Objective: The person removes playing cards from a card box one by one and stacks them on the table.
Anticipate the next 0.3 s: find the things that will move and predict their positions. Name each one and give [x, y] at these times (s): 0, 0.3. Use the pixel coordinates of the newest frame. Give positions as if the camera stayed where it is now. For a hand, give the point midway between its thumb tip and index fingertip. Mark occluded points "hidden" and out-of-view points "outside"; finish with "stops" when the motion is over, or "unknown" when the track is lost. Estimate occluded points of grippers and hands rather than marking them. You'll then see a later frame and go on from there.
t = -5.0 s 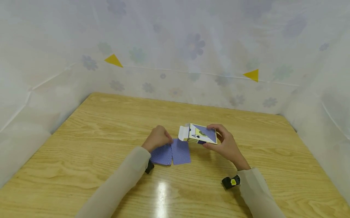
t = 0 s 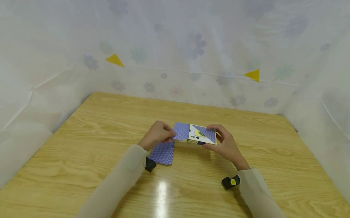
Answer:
left hand: [177, 135] [168, 134]

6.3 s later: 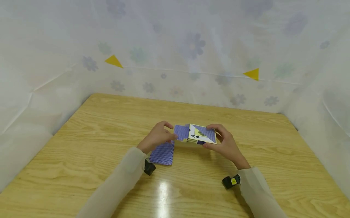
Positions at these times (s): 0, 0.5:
left hand: [177, 133] [168, 132]

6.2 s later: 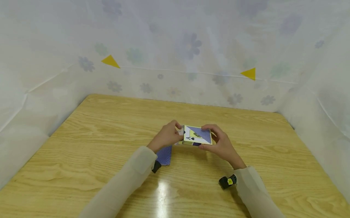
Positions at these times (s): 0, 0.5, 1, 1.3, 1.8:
left hand: [185, 133] [183, 134] [178, 134] [174, 133] [166, 130]

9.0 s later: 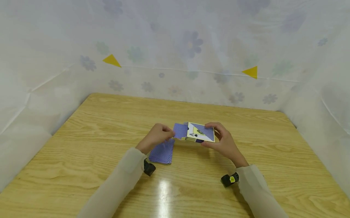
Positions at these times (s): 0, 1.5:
blue-backed playing card: [180, 131] [163, 141]
left hand: [176, 135] [156, 129]

